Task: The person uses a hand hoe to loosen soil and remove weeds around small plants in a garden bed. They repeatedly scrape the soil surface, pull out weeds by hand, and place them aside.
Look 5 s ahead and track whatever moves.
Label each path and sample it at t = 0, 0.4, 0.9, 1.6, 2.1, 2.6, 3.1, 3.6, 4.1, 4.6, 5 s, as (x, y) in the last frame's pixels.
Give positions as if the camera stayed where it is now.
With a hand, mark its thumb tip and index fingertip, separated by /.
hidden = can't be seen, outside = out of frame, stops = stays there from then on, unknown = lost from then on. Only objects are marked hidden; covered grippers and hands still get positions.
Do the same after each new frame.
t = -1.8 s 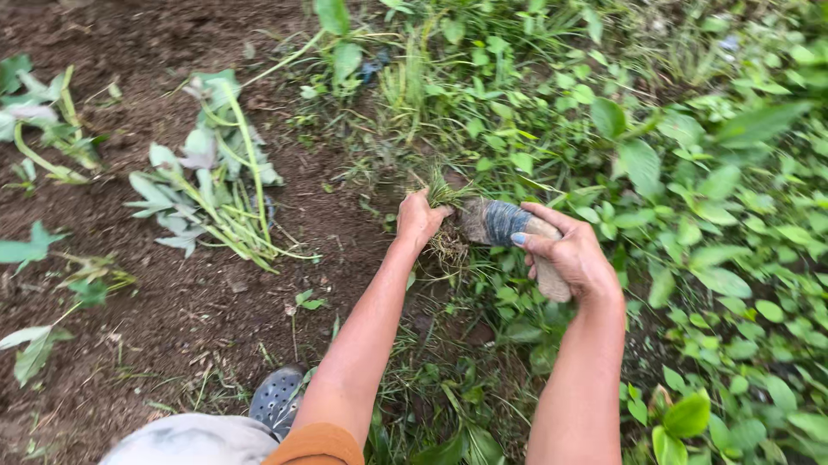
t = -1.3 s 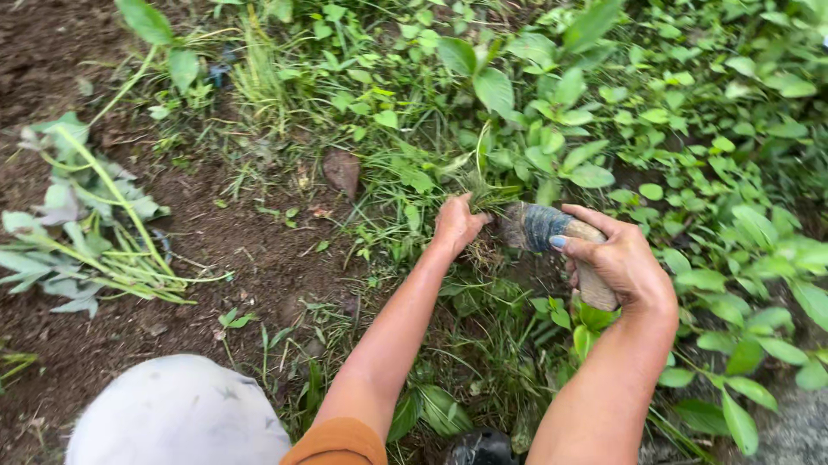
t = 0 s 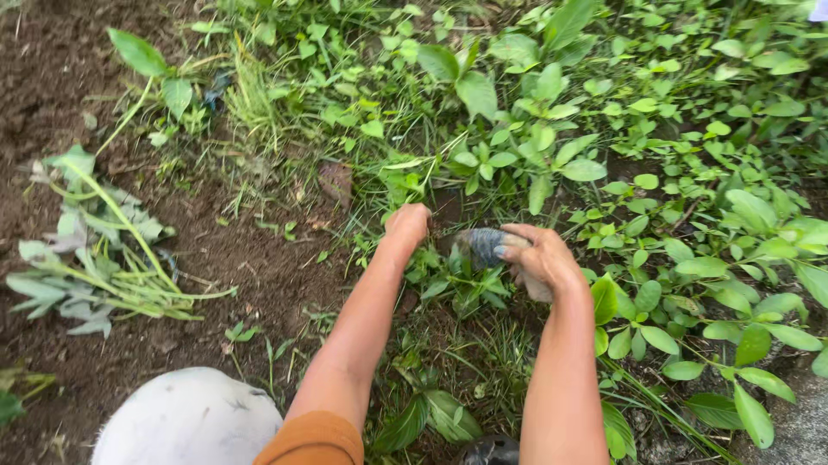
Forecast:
hand hoe with blue-wrapped wooden handle: (492, 247) (461, 215) (437, 216) (422, 201) (411, 194) (393, 195) (369, 221) (354, 232) (345, 249) (354, 231) (367, 220)
bunch of leafy green weeds: hidden hidden hidden hidden hidden hidden (353, 230) (326, 222) (316, 225) (313, 224) (302, 189)
left hand: (420, 222)/(426, 219) (362, 226)/(369, 222) (360, 255)/(362, 229) (360, 246)/(362, 240) (319, 228)/(325, 219) (310, 231)/(309, 223) (332, 241)/(338, 232) (320, 242)/(317, 238) (305, 239)/(303, 235) (311, 235)/(307, 226) (308, 207)/(302, 188)
right hand: (496, 253)/(497, 222) (471, 222)/(475, 194) (441, 219)/(444, 198) (423, 204)/(427, 183) (421, 201)/(425, 173) (405, 201)/(409, 174) (381, 220)/(386, 200) (361, 231)/(355, 213) (347, 245)/(348, 228) (361, 226)/(363, 207) (383, 220)/(381, 200)

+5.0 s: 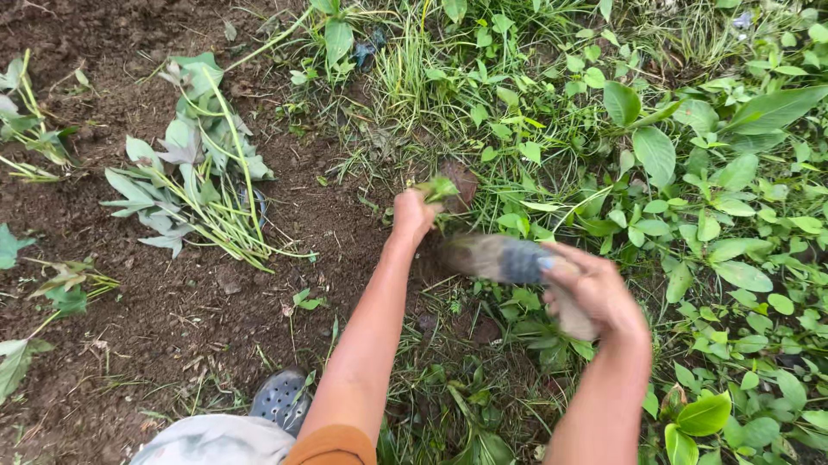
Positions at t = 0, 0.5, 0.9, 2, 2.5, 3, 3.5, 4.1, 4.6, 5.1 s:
hand hoe with blue-wrapped wooden handle: (524, 262) (549, 244) (626, 247) (581, 257) (565, 271) (568, 281) (561, 281) (583, 284) stops
bunch of leafy green weeds: (437, 190) (482, 206) (482, 201) (464, 219) (490, 240) (498, 255) (493, 260) (484, 248) stops
left hand: (437, 210)/(436, 188) (465, 216)/(469, 201) (478, 216)/(473, 200) (469, 226)/(471, 218) (474, 254)/(482, 233) (475, 269)/(484, 249) (463, 272)/(481, 255) (465, 259)/(464, 254) stops
right hand: (549, 272)/(544, 246) (557, 249)/(564, 228) (628, 256)/(635, 225) (590, 280)/(595, 240) (579, 289)/(580, 259) (575, 295)/(574, 264) (569, 291)/(571, 266) (599, 301)/(599, 266) (597, 283)/(593, 254) (595, 288)/(596, 261)

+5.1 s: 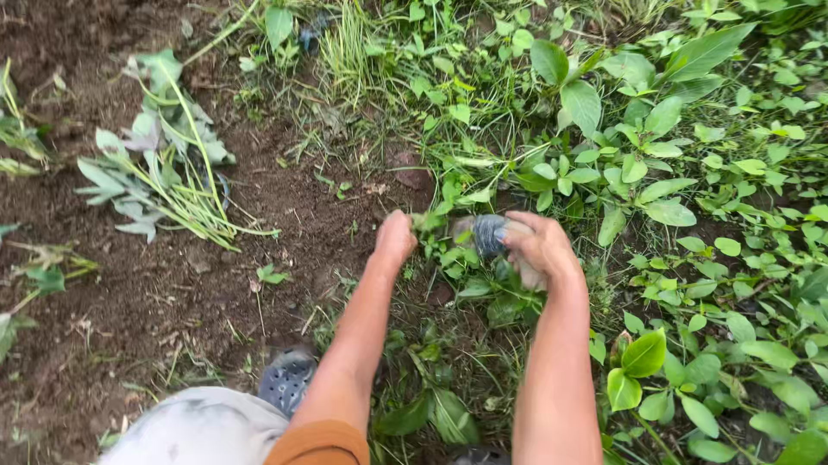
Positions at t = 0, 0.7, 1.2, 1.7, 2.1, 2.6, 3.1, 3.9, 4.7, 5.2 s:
hand hoe with blue-wrapped wooden handle: (492, 234) (478, 247) (479, 252) (506, 234) (489, 241) (464, 239) (478, 252) (568, 254) (561, 254) (546, 254)
bunch of leafy green weeds: (428, 223) (422, 235) (416, 230) (403, 234) (406, 231) (390, 231) (426, 240) (474, 271) (443, 254) (444, 253)
left hand: (407, 234)/(414, 229) (402, 244)/(403, 241) (398, 247)/(398, 244) (386, 249)/(387, 241) (386, 249)/(389, 245) (371, 243)/(374, 241) (407, 256)/(411, 248) (450, 271)/(463, 267) (433, 235)/(436, 239) (427, 232)/(432, 239)
right hand: (502, 235)/(507, 213) (496, 253)/(503, 226) (492, 257)/(493, 239) (514, 242)/(521, 219) (508, 256)/(513, 225) (479, 253)/(485, 222) (493, 265)/(499, 236) (581, 278)/(596, 243) (570, 269)/(587, 237) (552, 271)/(566, 240)

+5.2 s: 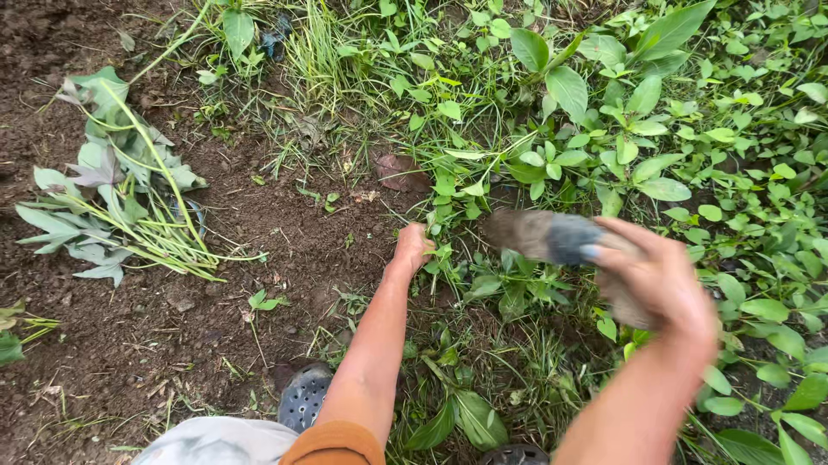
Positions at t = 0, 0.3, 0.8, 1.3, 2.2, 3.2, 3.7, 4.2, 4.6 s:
hand hoe with blue-wrapped wooden handle: (572, 239) (533, 256) (534, 244) (539, 247) (525, 219) (565, 194) (551, 191) (494, 197) (492, 202)
bunch of leafy green weeds: (441, 245) (439, 248) (448, 217) (466, 216) (447, 179) (430, 176) (444, 177) (447, 177) (426, 179)
left hand: (421, 226)/(426, 233) (417, 221)/(424, 228) (433, 214)/(444, 218) (458, 232)/(456, 226) (427, 210)/(425, 202) (400, 196)/(396, 190) (413, 197)/(409, 188) (429, 195)/(425, 192) (386, 191)/(382, 176)
right hand: (583, 256)/(588, 222) (552, 268)/(553, 237) (547, 258)/(549, 230) (558, 251)/(558, 224) (536, 236)/(540, 205) (569, 217)/(583, 179) (558, 209)/(571, 174) (501, 223)/(506, 185) (505, 213)/(510, 179)

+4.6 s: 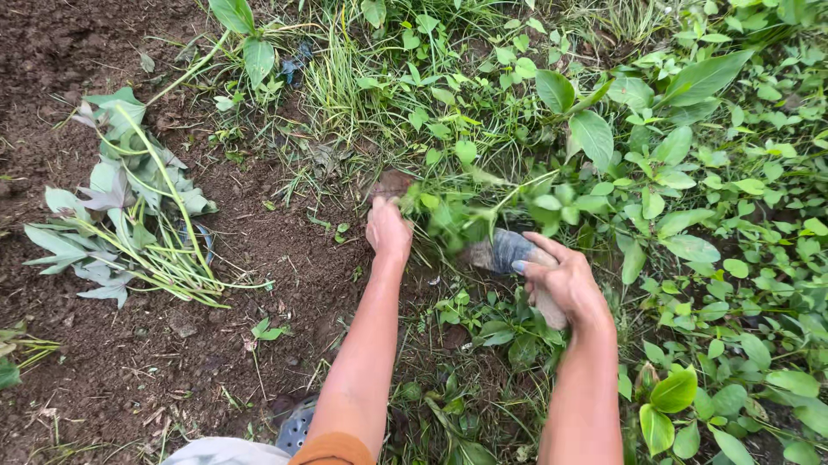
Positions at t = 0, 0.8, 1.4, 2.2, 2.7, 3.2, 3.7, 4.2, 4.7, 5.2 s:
hand hoe with blue-wrapped wooden handle: (512, 252) (507, 257) (514, 272) (489, 283) (511, 274) (491, 275) (482, 289) (460, 289) (487, 286) (538, 269)
bunch of leafy green weeds: (444, 214) (443, 214) (462, 226) (451, 225) (439, 229) (441, 240) (418, 242) (403, 238) (451, 243) (435, 235)
left hand: (402, 224)/(400, 208) (413, 242)/(415, 226) (431, 265)/(440, 246) (415, 255)/(417, 245) (408, 257)/(410, 249) (409, 265)/(417, 250) (401, 265)/(402, 257) (390, 266)/(390, 256) (417, 266)/(432, 243) (412, 258)/(412, 249)
right hand: (526, 265)/(532, 228) (529, 282)/(530, 239) (538, 294)/(538, 254) (500, 295)/(503, 256) (514, 293)/(520, 251) (502, 299)/(507, 249) (497, 305)/(499, 271) (476, 310)/(479, 267) (489, 307)/(505, 261) (549, 286)/(558, 249)

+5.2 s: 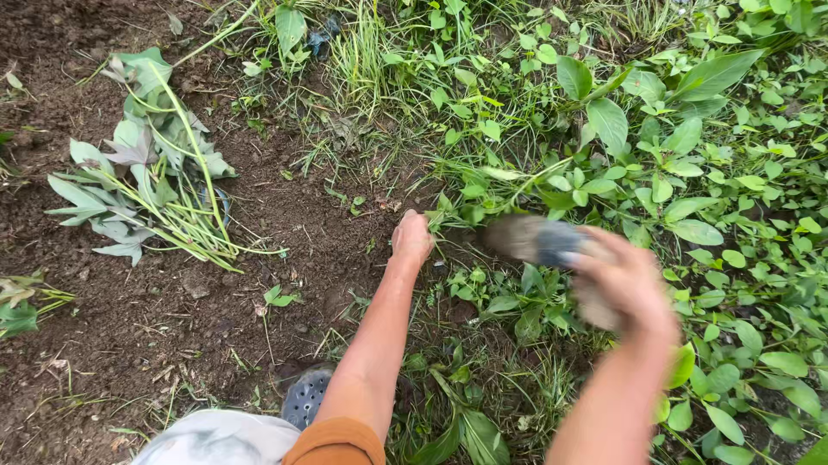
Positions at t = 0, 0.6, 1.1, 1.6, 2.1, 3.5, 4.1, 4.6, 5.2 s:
hand hoe with blue-wrapped wooden handle: (558, 243) (510, 252) (634, 289) (761, 347) (705, 300) (621, 302) (680, 303) (627, 301) (615, 296)
flat reddish-brown stone: hidden hidden hidden (642, 301) (651, 316) hidden hidden hidden hidden
bunch of leafy green weeds: (448, 214) (456, 228) (552, 250) hidden hidden hidden hidden hidden hidden
left hand: (423, 236)/(424, 227) (436, 247)/(440, 235) (535, 261)/(531, 255) (613, 357)/(615, 304) (520, 251)/(548, 239) (492, 277)/(493, 275) (487, 265)/(487, 262) (469, 267)/(463, 270) (450, 250)/(456, 245)
right hand: (568, 258)/(576, 226) (525, 271)/(527, 234) (648, 313)/(654, 272) (771, 372)/(799, 335) (708, 335)/(740, 289) (646, 303)/(642, 286) (717, 329)/(718, 298) (659, 320)/(654, 293) (642, 305)/(633, 274)

